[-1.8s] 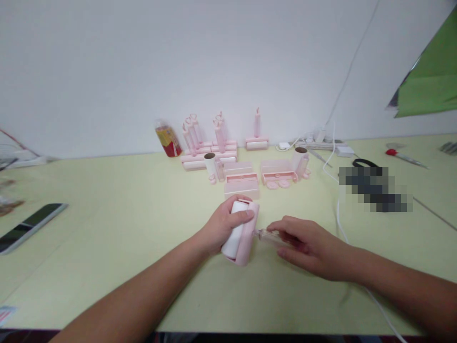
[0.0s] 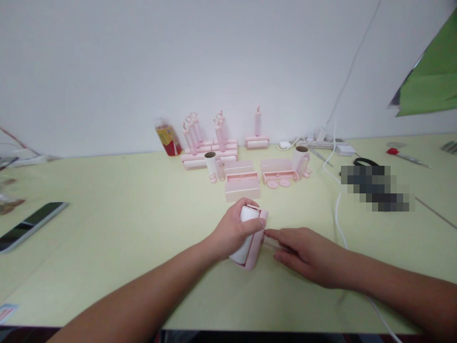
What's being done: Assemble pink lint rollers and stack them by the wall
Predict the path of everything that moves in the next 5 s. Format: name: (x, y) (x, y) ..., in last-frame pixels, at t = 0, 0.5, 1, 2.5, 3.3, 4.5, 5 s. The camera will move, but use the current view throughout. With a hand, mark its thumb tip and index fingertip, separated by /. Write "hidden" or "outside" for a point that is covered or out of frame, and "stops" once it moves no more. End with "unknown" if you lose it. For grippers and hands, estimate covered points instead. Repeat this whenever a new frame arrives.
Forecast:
pink lint roller: (251, 238) (255, 239) (257, 226) (264, 206) (266, 207) (259, 178) (256, 141)
translucent pink roller cover: (243, 191) (243, 191) (244, 191) (252, 195) (258, 201) (251, 188) (256, 149)
left hand: (265, 222)/(256, 211) (245, 198)/(245, 189) (240, 199)/(236, 187) (247, 201)/(247, 200) (256, 212)/(253, 208) (236, 192)/(246, 201) (260, 236)/(262, 223)
right hand: (279, 258)/(265, 247) (278, 259)/(275, 256) (279, 246)/(275, 244) (281, 226)/(275, 220) (281, 227)/(275, 222) (280, 151)/(280, 150) (257, 121)/(259, 115)

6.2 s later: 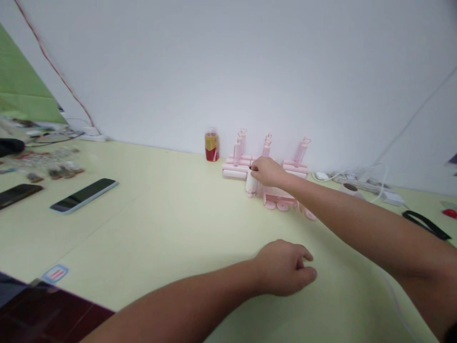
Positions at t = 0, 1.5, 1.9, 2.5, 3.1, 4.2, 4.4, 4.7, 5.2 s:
white adhesive roll: (252, 180) (276, 225) (276, 223) (267, 215) (267, 215) (266, 210) (266, 209) (265, 209) (272, 218)
round pink end cap: (283, 207) (283, 207) (283, 207) (283, 205) (280, 204) (276, 201) (275, 199) (274, 198) hidden
left hand: (317, 279)/(315, 265) (287, 229)/(277, 226) (290, 225)/(279, 224) (281, 215)/(272, 217) (277, 225)/(271, 219) (277, 218)/(271, 213) (277, 217)/(271, 213) (276, 218)/(272, 212) (277, 232)/(284, 213)

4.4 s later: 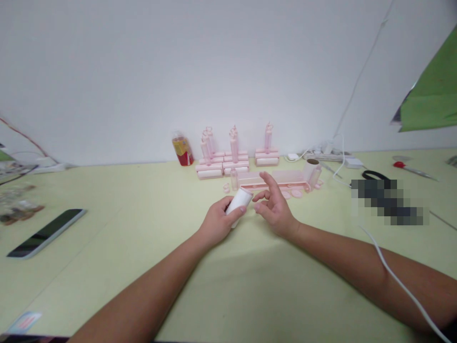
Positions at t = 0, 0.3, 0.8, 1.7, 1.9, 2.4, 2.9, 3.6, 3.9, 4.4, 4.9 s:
white adhesive roll: (239, 203) (238, 203) (246, 210) (233, 198) (235, 202) (237, 205) (238, 207) (239, 208) (240, 208) (235, 203) (230, 197)
round pink end cap: (247, 194) (247, 194) (247, 194) (250, 202) (249, 202) (253, 206) (249, 201) (248, 203) (248, 203) (241, 193) (234, 186)
left hand: (245, 208)/(243, 205) (246, 209)/(244, 204) (247, 222)/(253, 203) (244, 212)/(239, 212) (244, 216)/(241, 211) (242, 217)/(241, 209) (235, 221)/(235, 213) (235, 223)/(236, 214) (235, 222)/(236, 213) (236, 219)/(236, 209) (239, 204)/(235, 201)
right hand: (254, 206)/(260, 177) (249, 214)/(245, 191) (251, 198)/(246, 206) (252, 211)/(248, 202) (251, 214)/(247, 208) (251, 208)/(254, 209) (251, 207)/(249, 199) (249, 212)/(247, 204) (248, 213)/(248, 202) (247, 218)/(238, 197) (255, 203)/(254, 189)

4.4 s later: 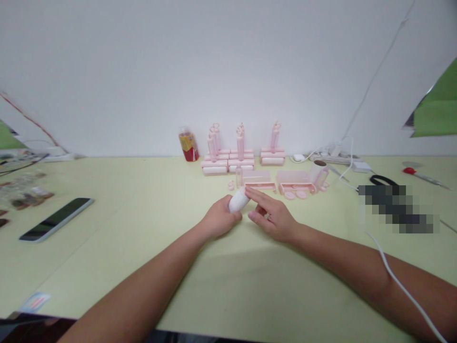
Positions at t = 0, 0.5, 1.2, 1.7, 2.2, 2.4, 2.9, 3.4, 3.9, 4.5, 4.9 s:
white adhesive roll: (239, 200) (235, 193) (235, 193) (231, 189) (238, 198) (244, 205) (245, 209) (242, 207) (242, 211) (241, 212) (240, 214)
round pink end cap: (246, 191) (240, 183) (240, 182) hidden hidden hidden hidden hidden hidden hidden hidden
pink roller frame: (261, 187) (261, 187) (259, 187) (254, 203) (250, 223) (254, 225) (255, 224) (248, 223) (247, 226) (251, 217) (250, 217)
left hand: (240, 216)/(240, 206) (244, 201)/(240, 198) (244, 200)/(238, 198) (238, 192)/(234, 198) (237, 191)/(245, 218) (244, 196)/(247, 221) (247, 200)/(245, 224) (247, 214)/(246, 216) (245, 223)/(243, 216) (250, 224)/(238, 212) (246, 224)/(238, 214)
right hand: (252, 216)/(244, 194) (260, 201)/(259, 187) (266, 204)/(270, 195) (268, 199)/(270, 201) (263, 204)/(265, 210) (258, 202)/(268, 209) (257, 193)/(261, 207) (261, 192)/(253, 212) (255, 201)/(248, 215) (247, 219)/(251, 219) (246, 218)/(251, 215)

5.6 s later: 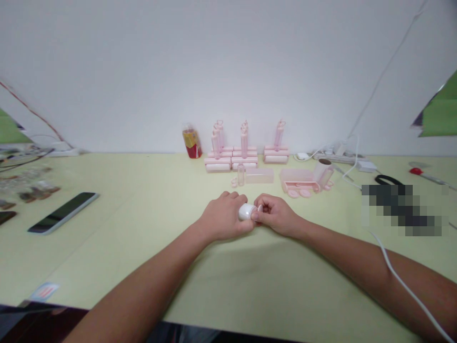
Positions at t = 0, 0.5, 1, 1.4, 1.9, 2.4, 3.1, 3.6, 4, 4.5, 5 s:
white adhesive roll: (246, 212) (245, 212) (244, 207) (244, 205) (245, 203) (245, 201) (247, 204) (219, 183) (215, 183) (232, 194) (234, 198)
pink roller frame: (257, 212) (257, 213) (255, 209) (254, 209) (253, 210) (251, 209) (252, 210) (232, 186) (226, 185) (240, 201) (241, 207)
translucent pink handle: (241, 175) (241, 175) (241, 175) (241, 175) (241, 175) (241, 175) (241, 175) (250, 171) (242, 171) (252, 209) (254, 213)
left hand: (252, 221)/(244, 212) (252, 222)/(245, 212) (255, 215)/(240, 207) (254, 217)/(242, 203) (252, 214)/(242, 202) (252, 207)/(245, 202) (255, 219)/(251, 202) (239, 186)/(230, 181) (223, 177)/(227, 182) (240, 194)/(242, 195) (245, 202)/(243, 196)
right hand: (252, 217)/(260, 215) (252, 217)/(261, 216) (254, 212)/(253, 208) (255, 209)/(251, 202) (256, 210)/(251, 197) (255, 207)/(254, 193) (260, 199)/(256, 192) (245, 173)/(247, 167) (237, 170)/(238, 168) (251, 218)/(247, 211) (248, 219)/(245, 218)

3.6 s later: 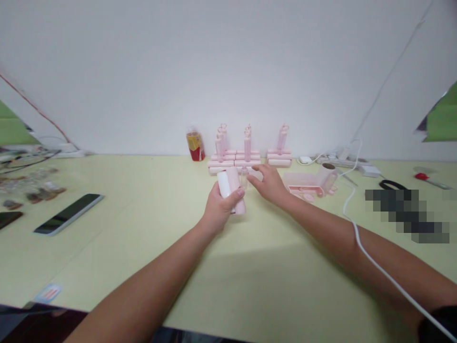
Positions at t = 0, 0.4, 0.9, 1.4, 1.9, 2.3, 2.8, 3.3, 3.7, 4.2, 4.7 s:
white adhesive roll: (224, 186) (219, 187) (236, 197) (239, 201) (241, 200) (244, 201) (270, 180) (296, 182) (311, 184) (320, 194) (326, 197)
pink roller frame: (236, 190) (231, 188) (245, 205) (245, 210) (247, 210) (250, 212) (270, 191) (286, 185) (297, 180) (314, 184) (327, 187)
translucent pink handle: (254, 174) (246, 174) (257, 213) (259, 217) (260, 218) (261, 218) (273, 214) (265, 210) (270, 201) (279, 203) (282, 205)
small pink hanging loop cap: (239, 186) (239, 186) (239, 186) (239, 186) (239, 186) (239, 186) (239, 186) (238, 197) (251, 201) (258, 210) (261, 212)
left hand: (244, 190)/(234, 184) (228, 180)/(231, 185) (245, 197)/(246, 199) (250, 206)/(247, 199) (251, 206)/(247, 198) (255, 209)/(251, 199) (235, 194)/(234, 179) (243, 198)/(238, 197) (252, 202)/(250, 198) (264, 211)/(256, 223) (267, 212)/(263, 225)
right hand: (250, 176)/(251, 170) (241, 173)/(242, 171) (256, 222)/(252, 215) (253, 223)/(249, 221) (253, 220)/(253, 225) (254, 221)/(257, 227) (264, 205)/(270, 212) (272, 195)/(272, 208) (280, 189)/(275, 197) (275, 194)/(270, 205) (277, 197)/(283, 213)

